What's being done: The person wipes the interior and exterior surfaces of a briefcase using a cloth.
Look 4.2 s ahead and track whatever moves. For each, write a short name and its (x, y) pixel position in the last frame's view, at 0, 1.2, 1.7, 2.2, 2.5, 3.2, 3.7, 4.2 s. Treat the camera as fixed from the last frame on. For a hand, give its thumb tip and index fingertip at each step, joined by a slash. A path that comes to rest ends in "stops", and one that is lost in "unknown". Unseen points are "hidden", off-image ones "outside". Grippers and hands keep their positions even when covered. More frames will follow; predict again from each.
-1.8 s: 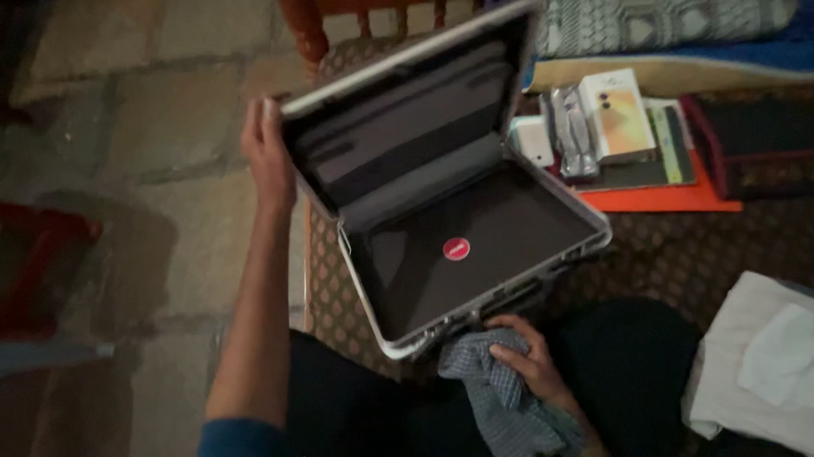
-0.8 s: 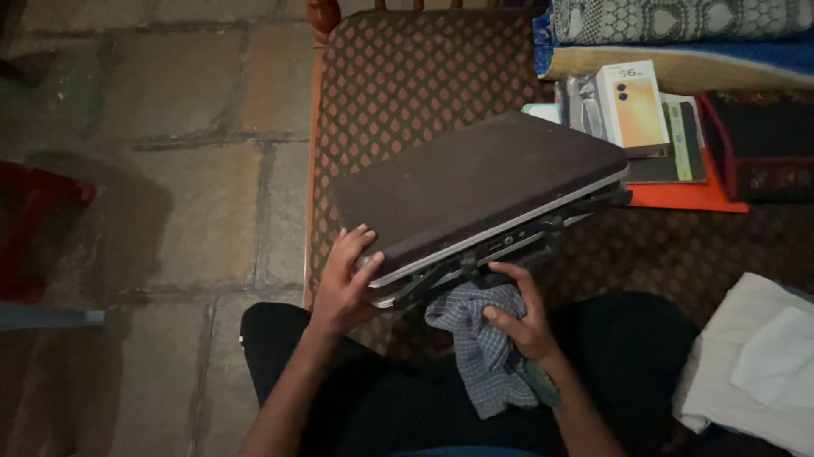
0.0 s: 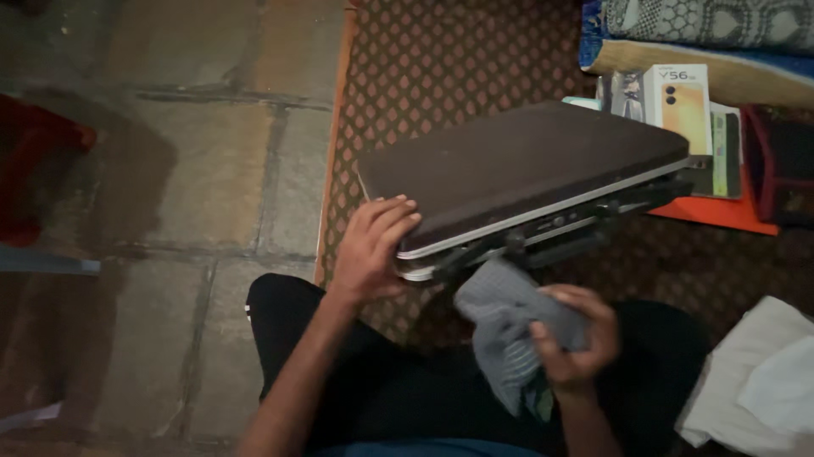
dark brown briefcase: (521, 188) (519, 189) (525, 184) (532, 187) (530, 190) (463, 216) (470, 217) (460, 216)
blue-grey checked cloth: (514, 330) (616, 211) (702, 215) (736, 222) (742, 238) (670, 306) (676, 311) (677, 273)
left hand: (425, 266)/(416, 213) (454, 283)/(420, 218) (450, 282)/(414, 201) (446, 278)/(409, 205) (446, 284)/(408, 211) (346, 267)/(356, 257) (356, 315)/(360, 251) (355, 302)/(363, 243)
right hand: (539, 320)/(564, 292) (593, 196)/(595, 181) (576, 206)/(574, 194) (585, 202)/(586, 183) (646, 191)/(653, 176) (620, 264)/(621, 262) (615, 300)/(622, 246) (533, 335)/(558, 260)

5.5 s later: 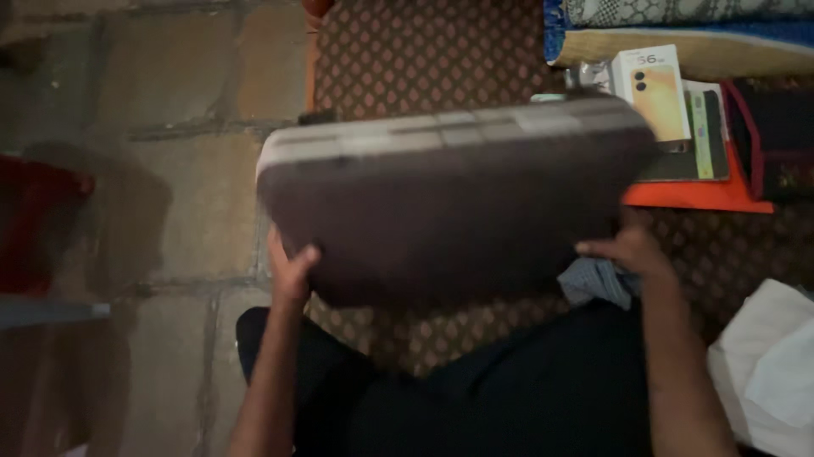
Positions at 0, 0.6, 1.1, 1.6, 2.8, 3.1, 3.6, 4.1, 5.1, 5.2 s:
dark brown briefcase: (455, 201) (477, 261) (484, 287) (497, 296) (512, 294) (493, 291) (483, 256) (482, 261) (478, 242) (477, 242)
blue-grey checked cloth: (598, 282) (717, 353) (471, 318) (511, 329) (410, 328) (448, 355) (481, 318) (491, 307) (423, 324) (449, 328)
left hand: (316, 251)/(303, 208) (356, 323)/(308, 226) (380, 362)/(321, 266) (388, 365)/(335, 273) (398, 373)/(351, 283) (397, 368)/(332, 268) (370, 343)/(307, 256) (363, 346)/(304, 257) (351, 333)/(299, 249) (349, 332)/(297, 249)
right hand: (577, 239)/(600, 206) (680, 274)/(715, 248) (492, 293)/(506, 255) (552, 282)/(563, 264) (404, 364)/(400, 338) (525, 307)/(522, 266) (495, 313)/(490, 300) (486, 310)/(488, 276) (444, 325)/(438, 297) (489, 315)/(484, 286)

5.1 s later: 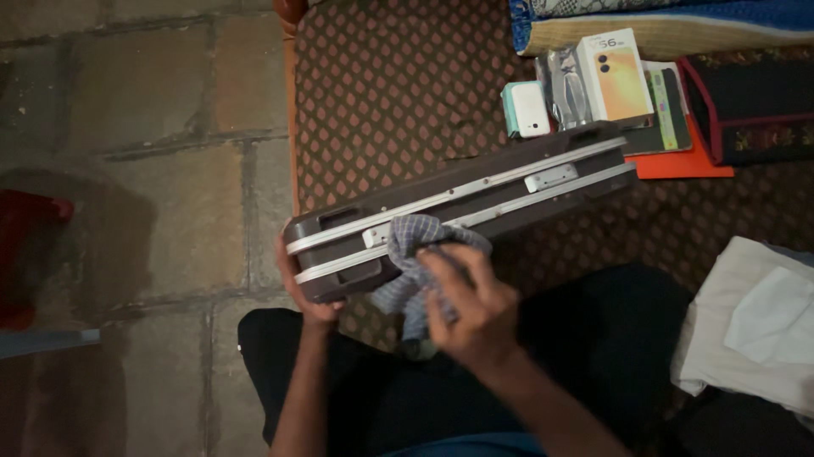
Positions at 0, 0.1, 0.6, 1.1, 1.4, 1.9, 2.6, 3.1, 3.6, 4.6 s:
dark brown briefcase: (460, 207) (460, 207) (455, 199) (449, 180) (438, 177) (438, 183) (459, 216) (494, 273) (469, 283) (414, 259)
blue-grey checked cloth: (417, 267) (444, 259) (403, 262) (408, 248) (382, 252) (346, 280) (441, 255) (379, 307) (529, 281) (600, 246)
left hand: (343, 299)/(285, 223) (342, 299)/(283, 224) (327, 296)/(279, 226) (318, 292)/(294, 208) (291, 285)/(285, 208) (303, 273)/(294, 210) (382, 318)/(303, 233) (384, 350)/(334, 262) (371, 338)/(314, 274) (267, 233)/(289, 223)
right hand: (434, 282)/(427, 255) (476, 270)/(470, 241) (430, 280)/(414, 247) (405, 274)/(408, 237) (390, 267)/(392, 241) (347, 304)/(319, 293) (457, 252)/(437, 223) (375, 306)/(340, 300) (512, 266)/(490, 250) (634, 238)/(603, 217)

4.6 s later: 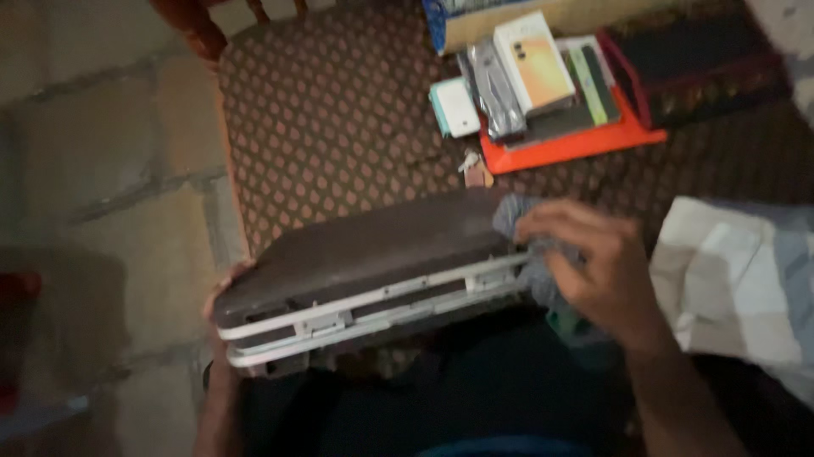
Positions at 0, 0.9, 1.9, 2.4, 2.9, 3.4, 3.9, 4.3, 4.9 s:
dark brown briefcase: (382, 279) (369, 210) (349, 332) (356, 319) (342, 334) (313, 354) (360, 278) (365, 296) (375, 248)
blue-grey checked cloth: (541, 260) (491, 236) (443, 326) (433, 257) (443, 266) (437, 275) (521, 290) (483, 295) (34, 442)
left hand: (221, 287)/(243, 270) (233, 296)/(212, 253) (364, 387)/(329, 300) (351, 414)/(310, 351) (362, 416)/(327, 352) (379, 378)/(370, 299) (491, 286)/(488, 240) (180, 345)/(185, 242) (205, 360)/(242, 301)
right hand: (574, 246)/(538, 230) (550, 192)/(523, 187) (458, 297)/(451, 273) (454, 255)/(454, 233) (454, 259)/(455, 237) (450, 268)/(451, 246) (492, 297)/(481, 258) (471, 289)/(466, 257) outside/(37, 406)

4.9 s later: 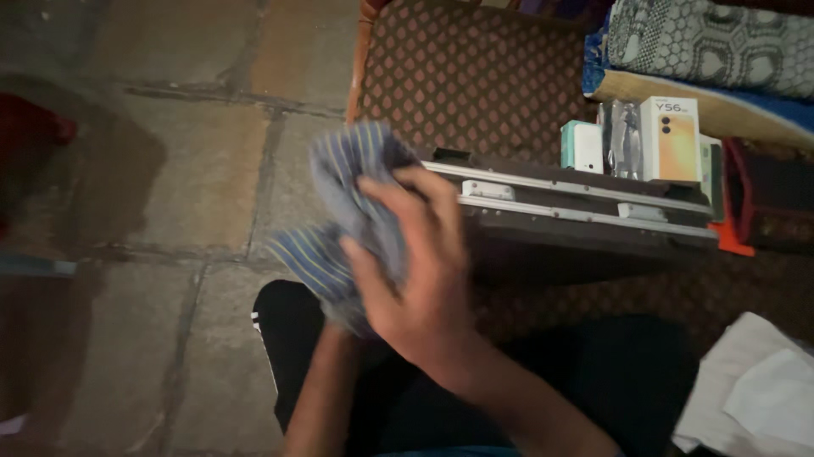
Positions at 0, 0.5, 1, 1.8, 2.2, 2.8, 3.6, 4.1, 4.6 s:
dark brown briefcase: (553, 218) (537, 197) (531, 239) (536, 257) (529, 227) (487, 213) (477, 192) stops
blue-grey checked cloth: (350, 222) (343, 217) (373, 232) (365, 216) (385, 234) (398, 321) (436, 278) (506, 162) (435, 134)
left hand: (339, 254)/(382, 221) (326, 233)/(332, 224) (363, 227)/(357, 218) (410, 217)/(413, 188) (388, 222)/(389, 207) (356, 276)/(381, 278) (392, 282)/(397, 273) (359, 216)/(350, 200) (351, 228)/(346, 208)
right hand: (356, 251)/(373, 193) (421, 232)/(457, 104) (500, 282)/(520, 179) (548, 297)/(556, 205) (518, 267)/(535, 171) (430, 145)/(429, 121) (408, 341)/(403, 268) (466, 150)/(491, 118) (441, 140)/(440, 120)

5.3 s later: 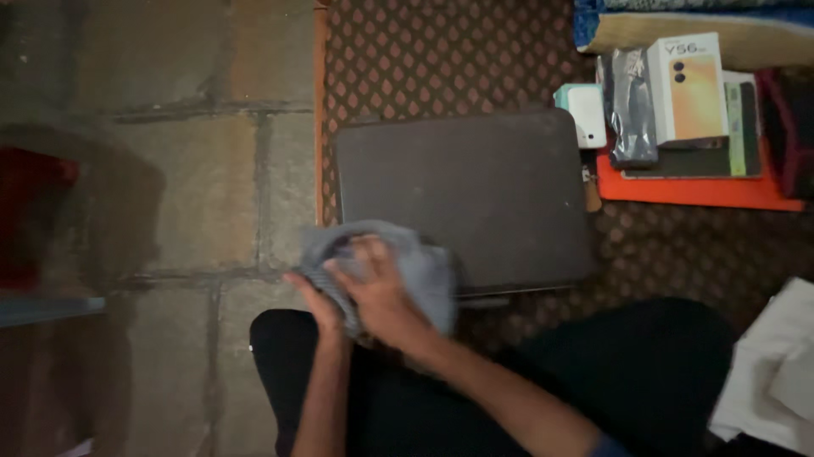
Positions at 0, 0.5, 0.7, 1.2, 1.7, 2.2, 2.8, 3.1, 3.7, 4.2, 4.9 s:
dark brown briefcase: (463, 206) (449, 204) (453, 199) (460, 201) (457, 203) (455, 205) (461, 203) (474, 220) (469, 220) (468, 206) (480, 268)
blue-grey checked cloth: (388, 273) (569, 282) (597, 298) (539, 366) (524, 358) (524, 358) (524, 358) (524, 358) (586, 353) (477, 263) (513, 370)
left hand: (285, 274)/(321, 241) (355, 285)/(322, 277) (364, 292)/(345, 284) (361, 291)/(354, 291) (360, 293)/(358, 291) (355, 290)/(355, 287) (357, 289)/(358, 289) (342, 219)/(320, 188) (309, 91)/(232, 83) (301, 76)/(288, 57) (300, 123)/(309, 132)
right hand: (365, 288)/(344, 264) (596, 283)/(584, 257) (640, 268)/(629, 256) (493, 345)/(491, 325) (518, 309)/(554, 280) (532, 304)/(572, 279) (527, 315)/(559, 286) (535, 317)/(567, 292) (617, 294)/(617, 288) (501, 282)/(492, 252) (574, 389)/(545, 365)

